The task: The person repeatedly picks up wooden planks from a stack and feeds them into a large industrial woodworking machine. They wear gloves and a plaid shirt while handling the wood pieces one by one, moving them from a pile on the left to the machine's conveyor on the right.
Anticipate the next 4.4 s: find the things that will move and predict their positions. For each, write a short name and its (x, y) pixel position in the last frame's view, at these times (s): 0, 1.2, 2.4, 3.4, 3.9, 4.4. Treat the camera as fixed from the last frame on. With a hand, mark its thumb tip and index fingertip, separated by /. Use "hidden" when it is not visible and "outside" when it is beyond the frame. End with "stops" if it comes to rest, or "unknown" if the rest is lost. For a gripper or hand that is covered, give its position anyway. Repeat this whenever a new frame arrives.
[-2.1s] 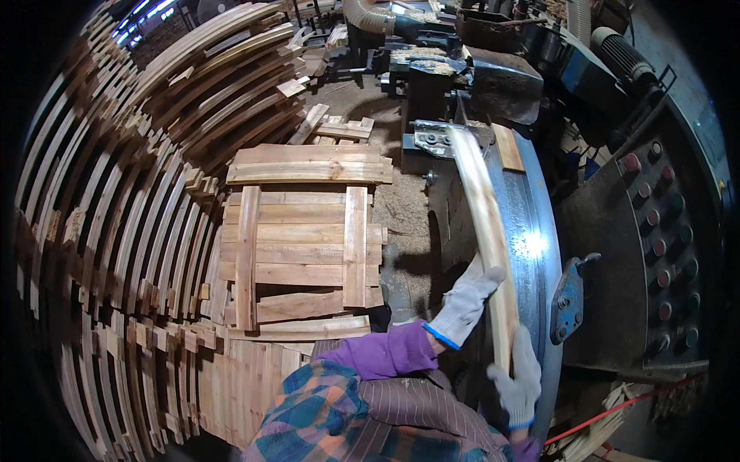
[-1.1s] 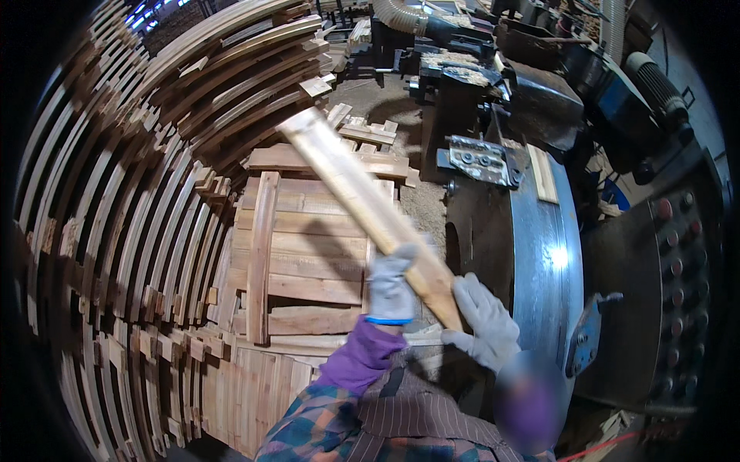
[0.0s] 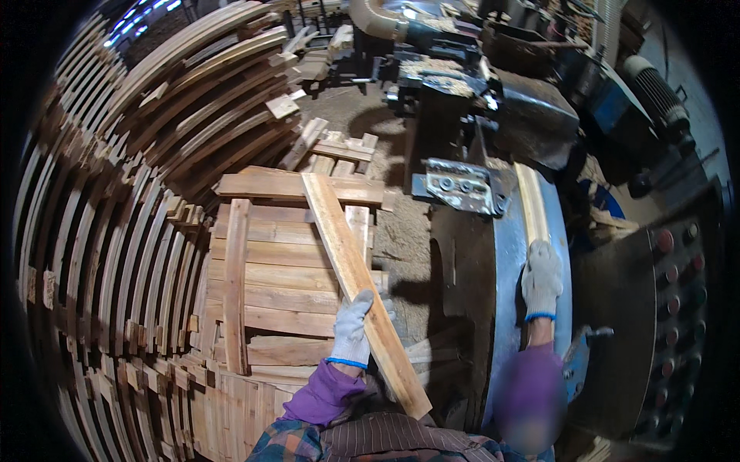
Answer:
wooden plank: (360, 289) (539, 253) hidden hidden hidden hidden
wooden plank: (298, 186) (300, 186) (539, 265) hidden hidden hidden
wooden plank: hidden (305, 195) (438, 309) (534, 266) (529, 201) hidden
wooden plank: hidden hidden hidden hidden (247, 130) (262, 300)
wooden plank: hidden hidden hidden hidden (249, 136) (318, 283)
left hand: (359, 293)/(371, 292) (313, 186)/(313, 186) (454, 337)/(452, 326) (270, 166)/(274, 176) (221, 135)/(220, 141) (340, 295)/(340, 277)
right hand: (526, 256)/(531, 241) (521, 361)/(533, 337) (522, 344)/(533, 320) (523, 362)/(541, 341) (524, 238)/(540, 215) (442, 326)/(457, 271)

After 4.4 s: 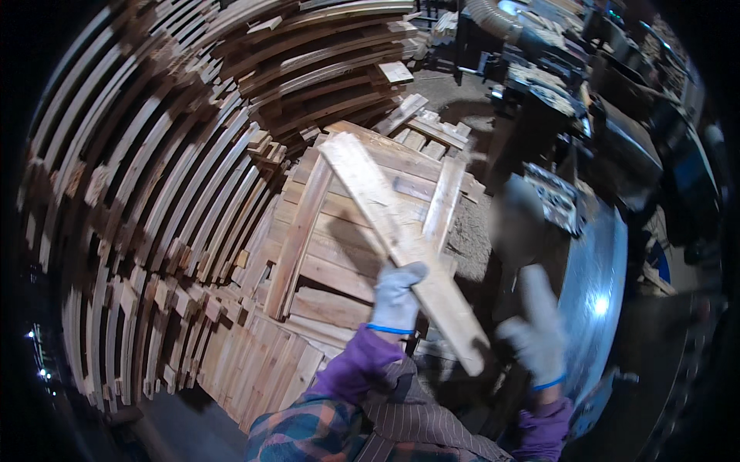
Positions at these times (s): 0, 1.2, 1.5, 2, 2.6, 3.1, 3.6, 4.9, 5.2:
wooden plank: (399, 240) (644, 318) (644, 318) hidden hidden hidden hidden hidden hidden
wooden plank: (402, 249) (506, 295) (562, 375) (608, 251) hidden hidden hidden hidden hidden
layered stack of wooden planks: (312, 40) (312, 40) (312, 40) (312, 40) (329, 48) (333, 56) (337, 55) (348, 74) (342, 61)
wooden plank: hidden hidden hidden hidden hidden hidden hidden (344, 65) (341, 47)
wooden plank: hidden hidden hidden hidden hidden hidden hidden (320, 98) (319, 75)
left hand: (421, 268)/(425, 251) (517, 325)/(526, 320) (510, 312)/(509, 310) (270, 106)/(275, 118) (278, 117)/(274, 118) (253, 110)/(262, 104) (300, 124)/(289, 116) (312, 147)/(307, 143) (310, 149)/(305, 147)
right hand: (511, 324)/(538, 277) (511, 421)/(541, 388) (505, 452)/(532, 440) (596, 288)/(605, 272) (418, 67)/(400, 77) (415, 67)/(396, 76) (429, 61)/(413, 70) (445, 164)/(442, 155) (456, 160)/(454, 151)

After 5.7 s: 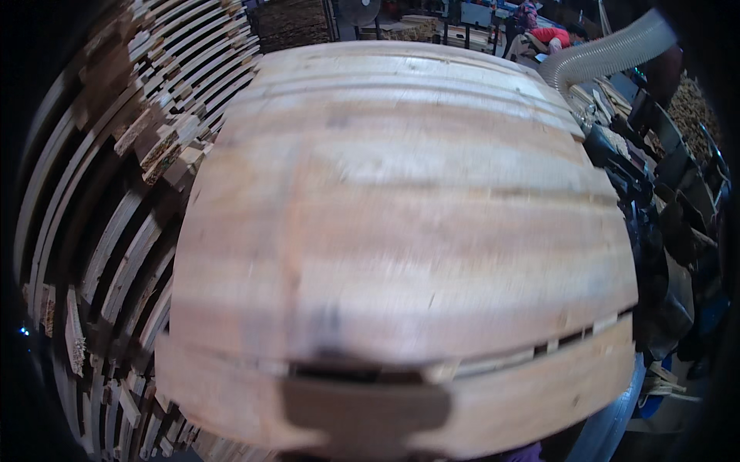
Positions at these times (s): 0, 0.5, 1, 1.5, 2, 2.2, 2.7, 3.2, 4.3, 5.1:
layered stack of wooden planks: (399, 237) (448, 409) outside outside stops
wooden plank: (399, 404) outside outside outside outside outside outside (617, 424) hidden hidden
wooden plank: hidden hidden hidden hidden hidden hidden outside outside (621, 412) hidden
wooden plank: hidden (415, 424) (415, 433) outside stops
wooden plank: hidden (421, 380) (420, 405) outside stops
reddish wooden plank: hidden (402, 328) (404, 359) (415, 439) stops
left hand: (329, 284)/(330, 285) (320, 380)/(328, 383) outside outside outside outside outside outside outside outside
right hand: (501, 354)/(505, 339) outside/(487, 451) outside/(464, 451) outside outside outside outside (594, 446)/(610, 432) (589, 434)/(605, 417) outside

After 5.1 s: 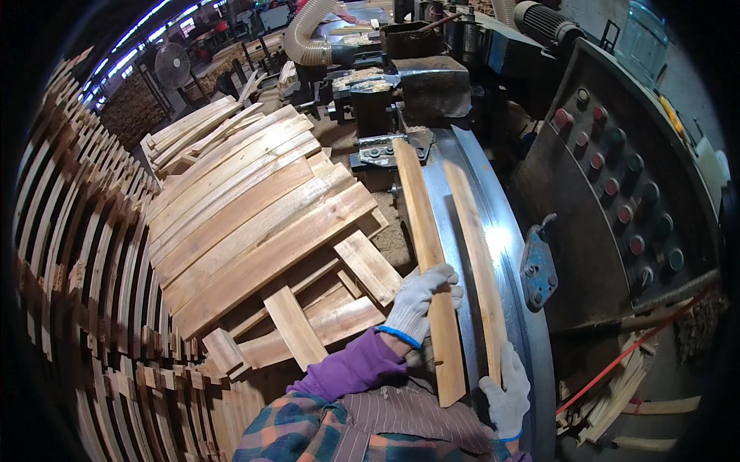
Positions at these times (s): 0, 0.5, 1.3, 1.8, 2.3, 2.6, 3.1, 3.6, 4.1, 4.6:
wooden plank: (478, 266) (475, 174) hidden hidden hidden hidden hidden hidden hidden hidden
wooden plank: (430, 260) (362, 218) (457, 174) (439, 150) hidden hidden hidden hidden hidden hidden
wooden plank: (275, 259) (275, 259) (276, 264) (305, 258) (456, 183) (453, 169) (442, 131) hidden hidden hidden
wooden plank: hidden hidden (282, 275) (311, 266) (391, 241) (361, 216) (481, 240) (461, 162) (437, 134) hidden
wooden plank: (260, 234) (260, 234) (260, 234) (260, 234) (260, 234) (260, 234) (258, 235) (268, 271) (435, 237) (465, 226)
wooden plank: hidden hidden hidden hidden hidden hidden hidden (268, 284) (429, 244) (445, 233)
left hand: (446, 280)/(450, 274) (386, 246)/(397, 239) (302, 288)/(291, 267) (367, 314)/(354, 290) (405, 255)/(420, 255) (386, 229)/(389, 220) (275, 237)/(284, 236) (276, 301)/(254, 280) (447, 278)/(453, 265) (463, 250)/(462, 248)
right hand: (480, 376)/(505, 344) (452, 209)/(466, 190) (470, 225)/(473, 203) (424, 357)/(432, 295) (471, 248)/(480, 235) (456, 220)/(467, 198) (486, 326)/(497, 302) (449, 192)/(453, 181) (470, 361)/(493, 317) (471, 325)/(487, 296)

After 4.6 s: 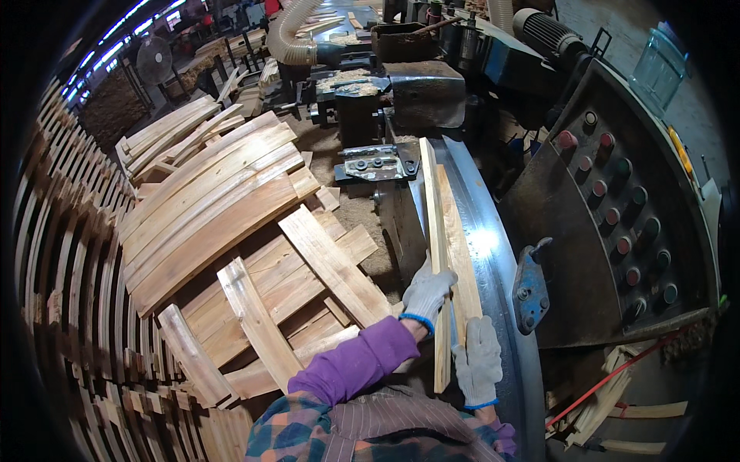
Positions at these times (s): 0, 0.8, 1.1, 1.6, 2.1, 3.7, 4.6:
wooden plank: (460, 254) (424, 157) hidden hidden hidden hidden hidden
wooden plank: (437, 260) (443, 269) (457, 210) (429, 176) hidden hidden hidden
reddish wooden plank: (214, 240) (214, 240) (207, 246) (192, 310) (469, 274) hidden hidden
wooden plank: hidden hidden (222, 252) (207, 325) (421, 270) (426, 163) hidden
wooden plank: (210, 210) (210, 210) (210, 210) (210, 210) (210, 210) (214, 273) (460, 180)
wooden plank: hidden hidden hidden hidden hidden (231, 285) (360, 232)
left hand: (454, 274)/(452, 270) (401, 258)/(407, 255) (230, 228)/(247, 233) (266, 320)/(250, 310) (427, 286)/(430, 276) (244, 293)/(229, 278) (376, 251)/(385, 242)
right hand: (461, 346)/(477, 318) (476, 377)/(494, 341) (469, 286)/(477, 259) (385, 247)/(380, 200) (472, 367)/(493, 337) (355, 249)/(346, 188) (457, 211)/(464, 201)

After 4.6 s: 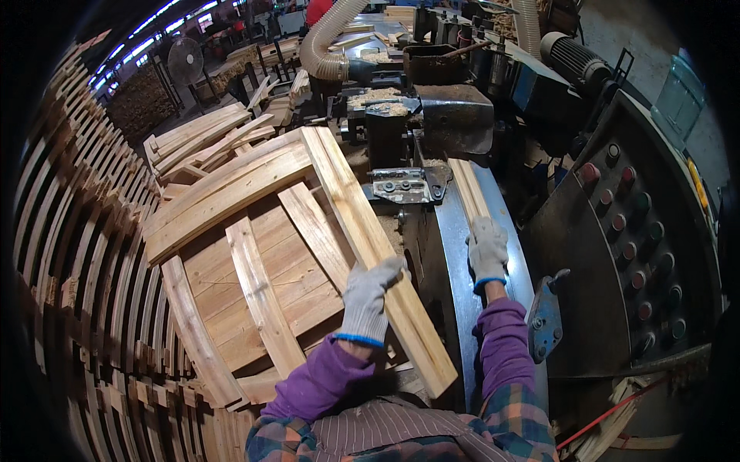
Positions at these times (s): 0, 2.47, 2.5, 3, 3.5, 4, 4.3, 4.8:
wooden plank: hidden (443, 261) (462, 277) (475, 314) (468, 219) (412, 157) (412, 157) hidden
wooden plank: (223, 181) (223, 181) (223, 181) (223, 181) (220, 185) (213, 181) (218, 202) (485, 323)
wooden plank: hidden hidden hidden hidden (224, 197) (217, 192) (228, 218) (423, 279)
left hand: (390, 273)/(399, 265) (426, 251)/(432, 239) (430, 252)/(439, 240) (476, 297)/(473, 295) (220, 178)/(237, 188) (212, 175)/(216, 184) (214, 217)/(218, 205) (433, 293)/(429, 282)
right hand: (470, 235)/(477, 226) (472, 369)/(491, 327) (485, 376)/(504, 341) (468, 410)/(500, 379) (476, 289)/(481, 265) (340, 167)/(336, 131) (322, 240)/(303, 181) (485, 423)/(513, 390)

